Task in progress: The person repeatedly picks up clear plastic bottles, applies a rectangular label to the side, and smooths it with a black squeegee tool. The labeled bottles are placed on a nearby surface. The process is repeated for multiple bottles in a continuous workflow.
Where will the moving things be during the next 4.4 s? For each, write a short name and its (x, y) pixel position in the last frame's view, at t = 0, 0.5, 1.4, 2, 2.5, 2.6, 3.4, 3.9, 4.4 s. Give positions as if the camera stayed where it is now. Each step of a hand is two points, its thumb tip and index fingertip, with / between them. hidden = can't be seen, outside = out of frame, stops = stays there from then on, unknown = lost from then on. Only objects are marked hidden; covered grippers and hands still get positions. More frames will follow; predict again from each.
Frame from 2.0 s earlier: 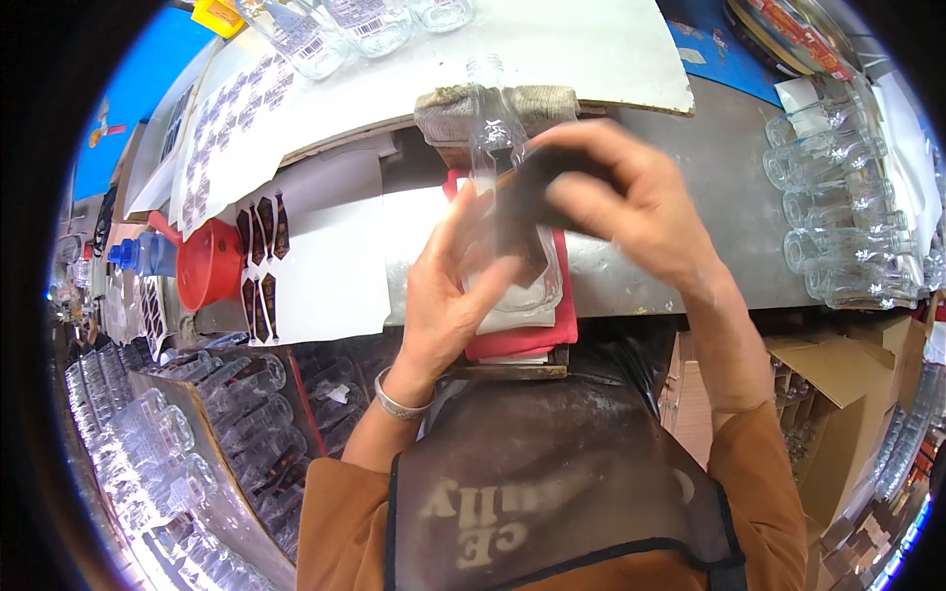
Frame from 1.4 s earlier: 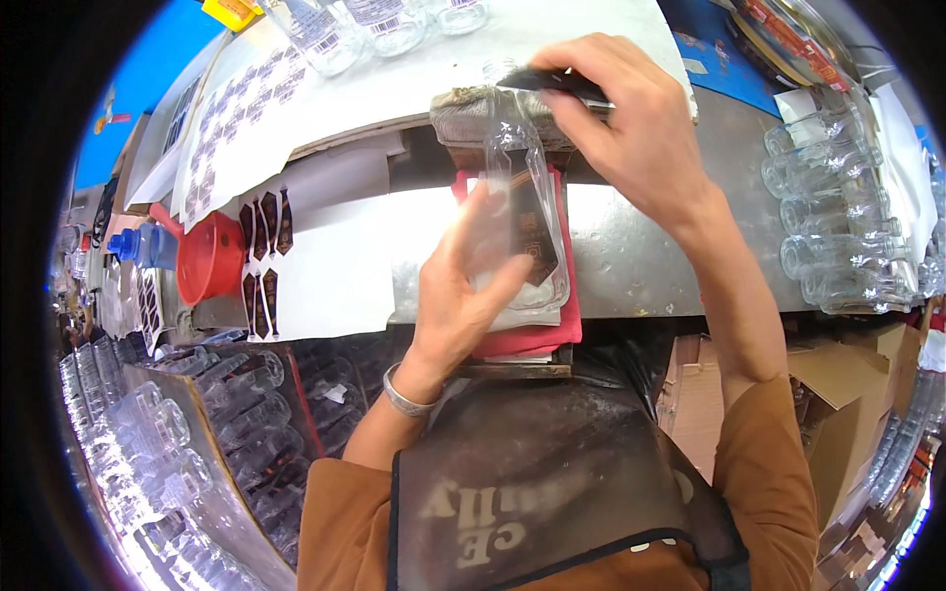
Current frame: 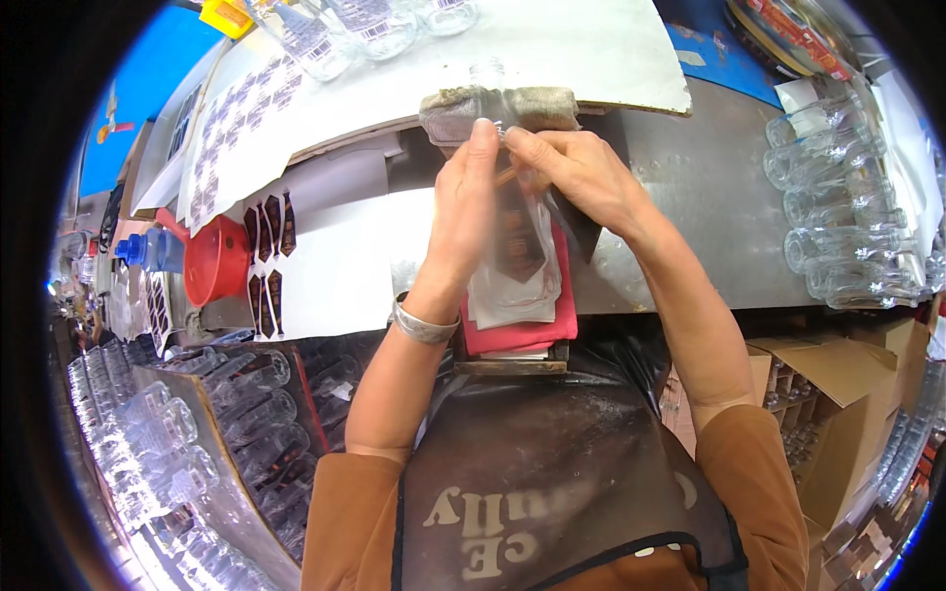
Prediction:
clear bottle with tie label: (511, 214) (515, 213) (510, 202) (507, 202) (510, 202) (507, 206) (520, 195) (520, 187) (520, 187)
black squeegee: (581, 226) (582, 204) (546, 132) (497, 246) (565, 296) (580, 358) (619, 285) (623, 346) (621, 343)
left hand: (468, 120)/(518, 155) (470, 123)/(519, 156) (493, 248)/(444, 171) (529, 309)/(434, 207) (519, 310)/(435, 209) (518, 310)/(433, 209) (552, 304)/(468, 203) (385, 189)/(318, 134) (288, 181)/(267, 151)
right hand: (506, 134)/(518, 180) (494, 124)/(531, 181) (557, 116)/(550, 82) (513, 218)/(495, 201) (569, 302)/(553, 291) (566, 337)/(547, 325) (623, 206)/(580, 252) (578, 272)/(591, 234) (582, 288)/(590, 230)

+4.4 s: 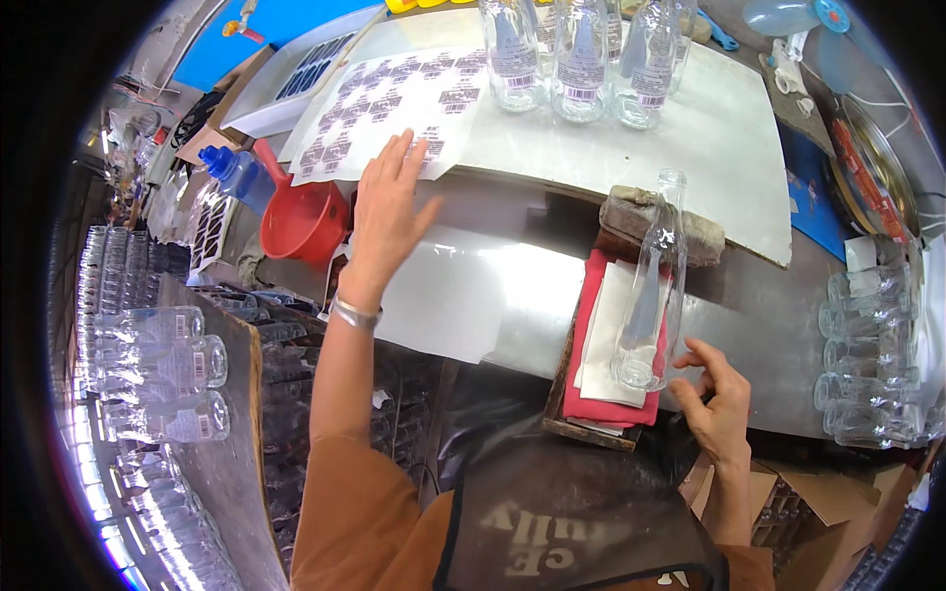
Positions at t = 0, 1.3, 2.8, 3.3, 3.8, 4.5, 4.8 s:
clear bottle with tie label: (655, 288) (637, 286) (635, 281) (637, 286) (620, 285) (618, 283) (658, 318)
black squeegee: (686, 436) (666, 394) (730, 256) (640, 289) (686, 249) (747, 191) (743, 341)
rectangular barcode label: (429, 145) (629, 295) (630, 299) (638, 307) (617, 301) (615, 295) (660, 218)
left hand: (431, 185)/(424, 146) (625, 318)/(657, 270) (626, 340)/(628, 260) (616, 382)/(589, 280) (600, 378)/(568, 275) (618, 276)/(607, 232) (668, 345)/(660, 270)
right hand: (669, 384)/(689, 339) (662, 317)/(661, 286) (729, 262)/(739, 238) (650, 293)/(663, 290) (641, 376)/(642, 365) (760, 187)/(751, 161) (719, 259)/(709, 234)

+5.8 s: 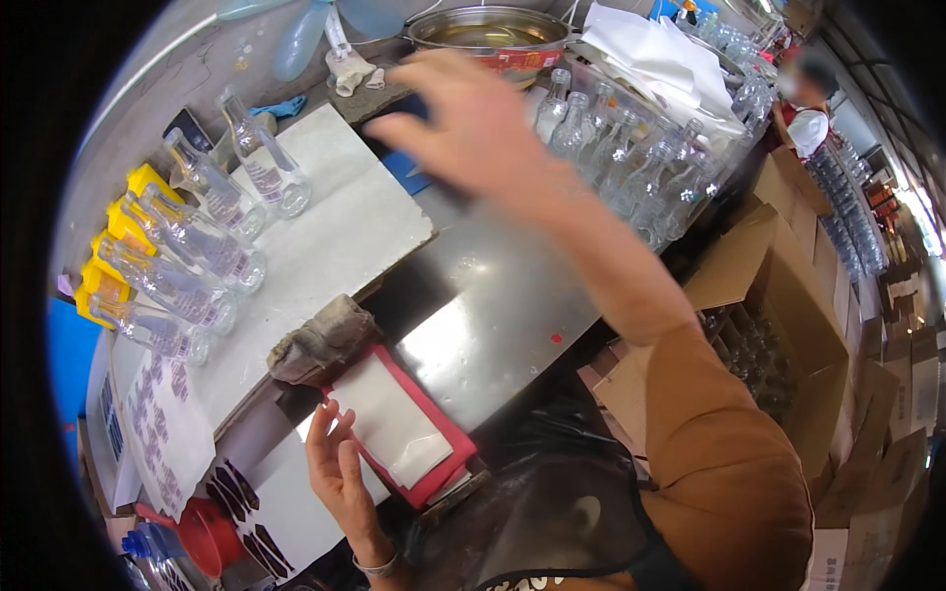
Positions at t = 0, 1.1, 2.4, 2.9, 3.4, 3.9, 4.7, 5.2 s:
black squeegee: (421, 140) (476, 448) (511, 405) (516, 424) (492, 431) (467, 439) stops
dark tie-shaped label: (267, 543) (267, 543) (303, 513) (319, 520) (340, 409) (362, 417) (363, 411) (364, 409)
left hand: (345, 438)/(320, 404) (374, 438)/(333, 404) (368, 525)/(318, 518) (330, 543)/(333, 542) (387, 434)/(379, 428) (376, 416)/(342, 372) (377, 415)/(326, 370) (386, 433)/(340, 397)
right hand: (378, 130)/(399, 77) (405, 422)/(388, 378) (448, 360)/(434, 338) (452, 393)/(429, 349) (442, 446)/(393, 379) (389, 420)/(375, 362) (395, 413)/(373, 363) (395, 410)/(378, 373)

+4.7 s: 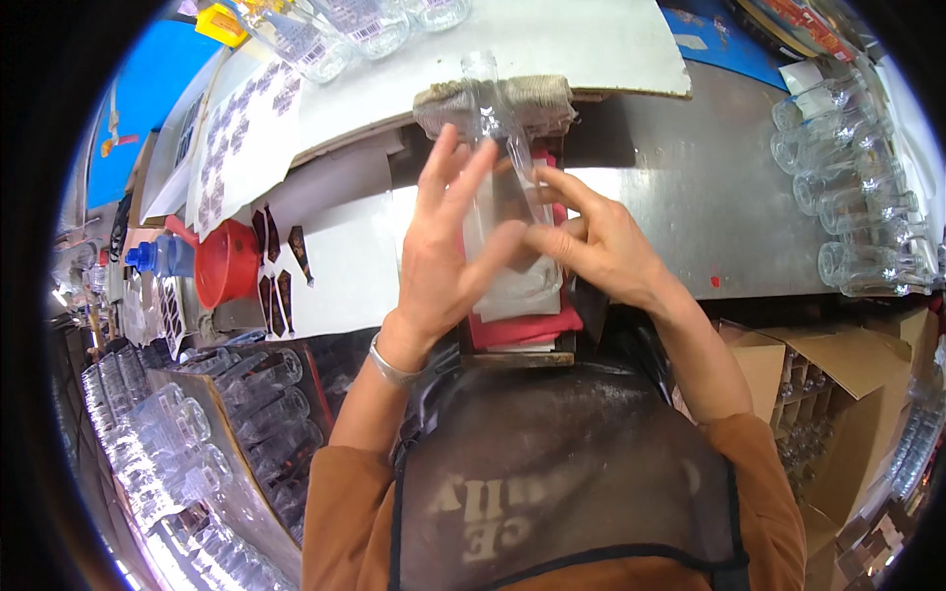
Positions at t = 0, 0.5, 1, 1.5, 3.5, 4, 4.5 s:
clear bottle with tie label: (506, 185) (505, 190) (505, 189) (512, 186) (513, 198) (517, 202) (511, 194)
black squeegee: (588, 307) (591, 309) (591, 309) (638, 189) (579, 215) (491, 116) (527, 90)
dark tie-shaped label: (510, 207) (508, 218) (507, 216) (510, 210) (499, 220) (499, 228) (508, 225)
left hand: (509, 223)/(489, 139) (503, 249)/(472, 182) (503, 249)/(471, 184) (512, 249)/(475, 180) (464, 132)/(509, 147) (528, 311)/(446, 194) (526, 291)/(433, 200)
right hand: (531, 234)/(535, 170) (534, 231)/(535, 183) (533, 235)/(535, 186) (644, 138)/(620, 142) (519, 135)/(520, 160) (511, 99)/(477, 70) (512, 153)/(500, 128)

